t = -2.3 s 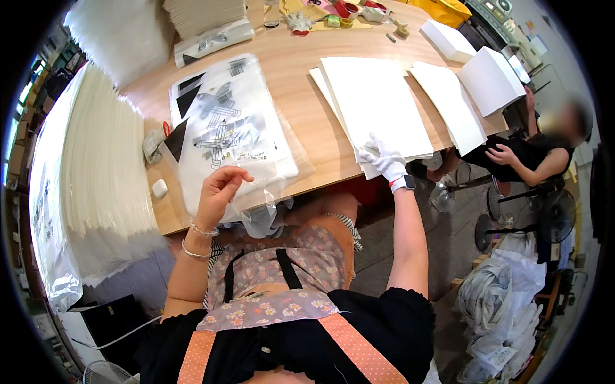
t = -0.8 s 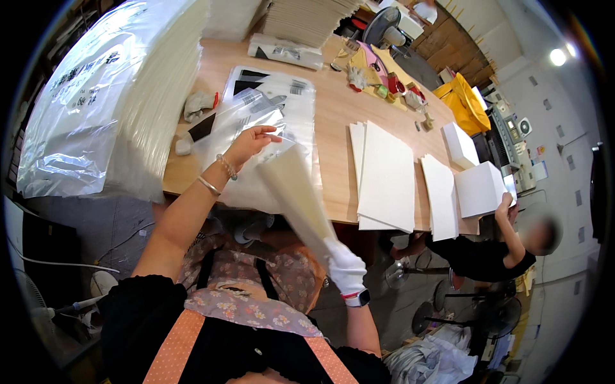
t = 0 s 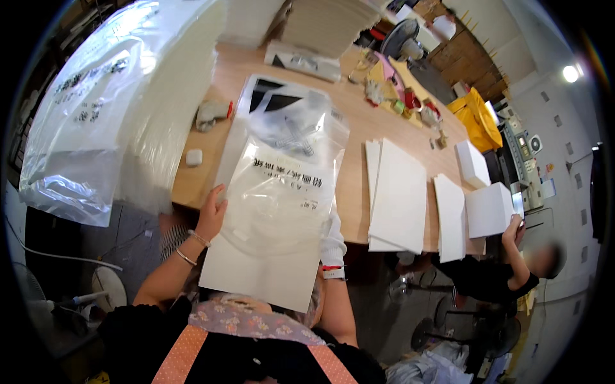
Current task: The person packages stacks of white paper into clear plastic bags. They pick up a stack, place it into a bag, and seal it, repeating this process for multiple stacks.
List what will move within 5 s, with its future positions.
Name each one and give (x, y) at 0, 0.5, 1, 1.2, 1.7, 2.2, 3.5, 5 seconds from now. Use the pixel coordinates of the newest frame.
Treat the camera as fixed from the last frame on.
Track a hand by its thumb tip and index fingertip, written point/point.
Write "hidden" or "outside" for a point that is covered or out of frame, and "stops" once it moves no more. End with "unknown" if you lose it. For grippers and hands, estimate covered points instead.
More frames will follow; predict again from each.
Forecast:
clear printed plastic bag: (286, 173) (266, 214) (270, 195) (248, 166) (103, 77) (94, 83) stops
stack of white paper: (272, 226) (266, 214) (270, 195) (248, 166) (103, 77) (94, 83) stops
clear printed plastic bag: hidden (284, 124) (284, 124) (284, 124) (284, 124) (284, 124) (290, 185) (254, 153)
stack of white paper: (399, 195) (399, 195) (399, 195) (399, 195) (399, 195) (399, 195) (402, 196) (301, 221)
left hand: (224, 203)/(225, 193) (208, 271)/(208, 268) (243, 229)/(248, 227) (187, 250)/(196, 253) (24, 145)/(26, 136) (207, 228)/(205, 221) (279, 175)/(284, 175) (295, 177)/(298, 172)
right hand: (321, 227)/(329, 212) (297, 295)/(301, 280) (278, 256)/(273, 246) (266, 227)/(254, 213) (106, 149)/(108, 158) (246, 274)/(243, 270) (369, 230)/(384, 218) (329, 260)/(331, 248)

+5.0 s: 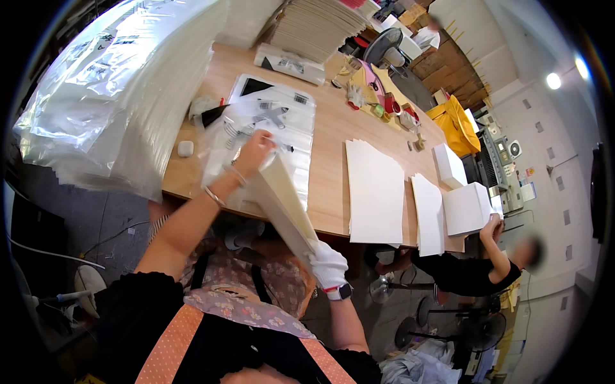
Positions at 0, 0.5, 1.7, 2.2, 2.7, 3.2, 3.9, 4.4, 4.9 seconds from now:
clear printed plastic bag: (245, 144) (259, 147) (257, 201) (122, 22) (111, 58) stops
stack of white paper: (286, 211) (257, 181) (258, 201) (122, 22) (111, 58) stops
clear printed plastic bag: hidden hidden (266, 140) (266, 140) (266, 140) (275, 140) (295, 160) (307, 182) (269, 178)
stack of white paper: (377, 194) (377, 194) (377, 194) (377, 194) (377, 194) (377, 194) (377, 194) (383, 197) (320, 220)
left hand: (283, 168)/(285, 163) (247, 209)/(260, 197) (211, 226)/(220, 222) unknown
right hand: (314, 249)/(315, 237) (303, 199)/(309, 199) (282, 254)/(276, 249) (147, 126)/(135, 132) (218, 249)/(215, 249) (245, 241)/(239, 240) (308, 220)/(312, 215) (360, 230)/(362, 229) (334, 253)/(325, 251)

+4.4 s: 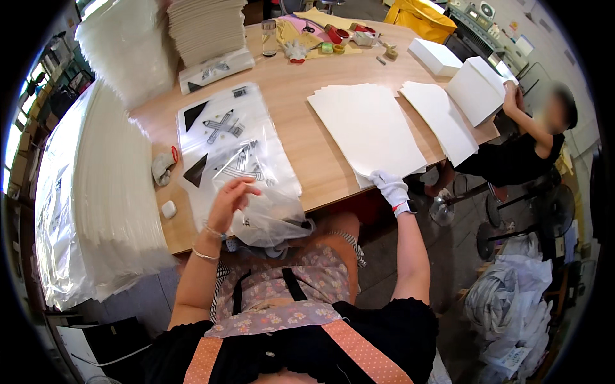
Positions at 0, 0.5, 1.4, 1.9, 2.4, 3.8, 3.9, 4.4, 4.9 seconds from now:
clear printed plastic bag: (245, 187) (215, 204) (205, 191) (221, 179) (255, 157) (242, 215) (244, 210) (41, 177) (59, 213)
stack of white paper: (373, 132) (313, 198) (304, 171) (322, 163) (279, 162) (241, 209) (246, 208) (42, 176) (59, 213)
left hand: (244, 185)/(253, 180) (279, 228)/(288, 212) (204, 176)/(204, 165) (255, 172)/(265, 168) (311, 208)/(314, 188) (217, 270)/(218, 267) (216, 258)/(217, 254) unknown
right hand: (371, 178)/(374, 174) (354, 218)/(344, 220) (358, 224)/(351, 217) (360, 234)/(351, 224) (307, 214)/(309, 197) (325, 246)/(318, 238) (296, 247)/(287, 239) (99, 247)/(92, 229) (246, 266)/(244, 267)

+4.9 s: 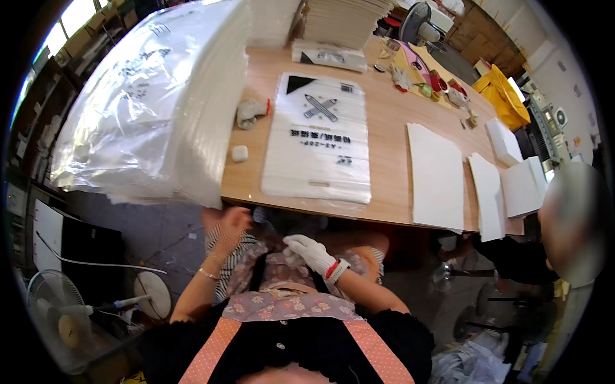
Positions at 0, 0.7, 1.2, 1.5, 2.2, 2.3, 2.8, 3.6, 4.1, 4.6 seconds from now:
clear printed plastic bag: (319, 137) (308, 136) (341, 147) (369, 169) (341, 165) (326, 171) (317, 164) (302, 143) (318, 133) (323, 146)
stack of white paper: (436, 178) (436, 178) (436, 178) (446, 179) (409, 210) (398, 216) (397, 200) (360, 240) (340, 195) (319, 196)
left hand: (237, 219)/(237, 214) (334, 165)/(327, 165) (311, 130)/(310, 129) (323, 170)/(328, 165) (363, 219)/(367, 218) (349, 225)/(359, 217) (352, 243)/(358, 225) (323, 137)/(332, 126) (354, 173)/(364, 157) (292, 184)/(301, 172)
right hand: (290, 242)/(284, 242) (332, 193)/(325, 190) (376, 210)/(376, 207) (408, 224)/(426, 210) (388, 233)/(387, 224) (402, 242)/(396, 233) (371, 235)/(375, 229) (402, 279)/(398, 266) (356, 230)/(360, 221) (365, 186)/(371, 185)

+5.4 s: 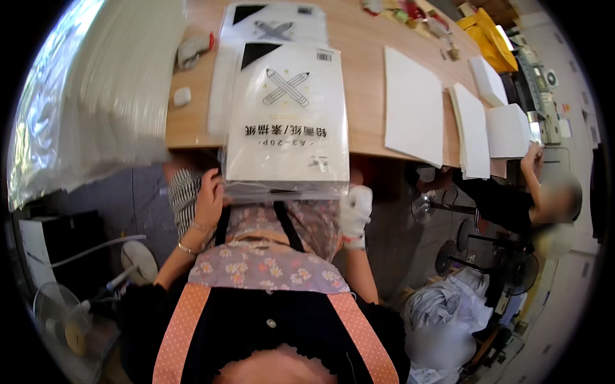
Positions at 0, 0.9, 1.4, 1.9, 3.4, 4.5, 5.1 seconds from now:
clear printed plastic bag: (288, 123) (290, 135) (106, 26) (58, 68) stops
stack of white paper: (288, 117) (291, 128) (104, 15) (58, 68) stops
clear printed plastic bag: (269, 27) (269, 27) (269, 27) (269, 27) (291, 80) (265, 119) (255, 67)
stack of white paper: (414, 106) (414, 106) (414, 106) (414, 106) (417, 110) (358, 141) (318, 137)
left hand: (221, 193)/(220, 180) (232, 197)/(248, 186) unknown
right hand: (344, 201)/(344, 204) (351, 199)/(353, 196) (232, 47)/(211, 43) (185, 171)/(182, 174) (383, 147)/(401, 136) (338, 173)/(337, 165) (359, 197)/(354, 184)

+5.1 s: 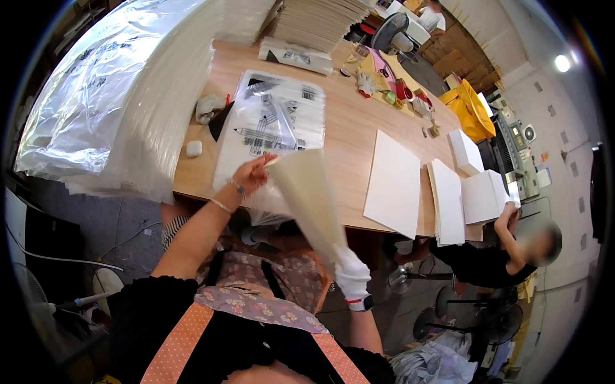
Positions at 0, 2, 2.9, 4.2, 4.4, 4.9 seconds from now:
clear printed plastic bag: (264, 134) (277, 188) (101, 61) stops
stack of white paper: (309, 206) (277, 188) (101, 61) stops
clear printed plastic bag: hidden (285, 105) (285, 105) (312, 134) (307, 144) (336, 164)
left hand: (263, 160)/(272, 157) (241, 222)/(249, 225) (102, 198)/(103, 194) (282, 147)/(282, 148) (255, 117)/(256, 121) (281, 147)/(285, 145)
right hand: (341, 261)/(338, 249) (291, 258)/(290, 245) (201, 224)/(193, 218) (303, 164)/(298, 165) (320, 170)/(319, 169) (367, 219)/(375, 215)

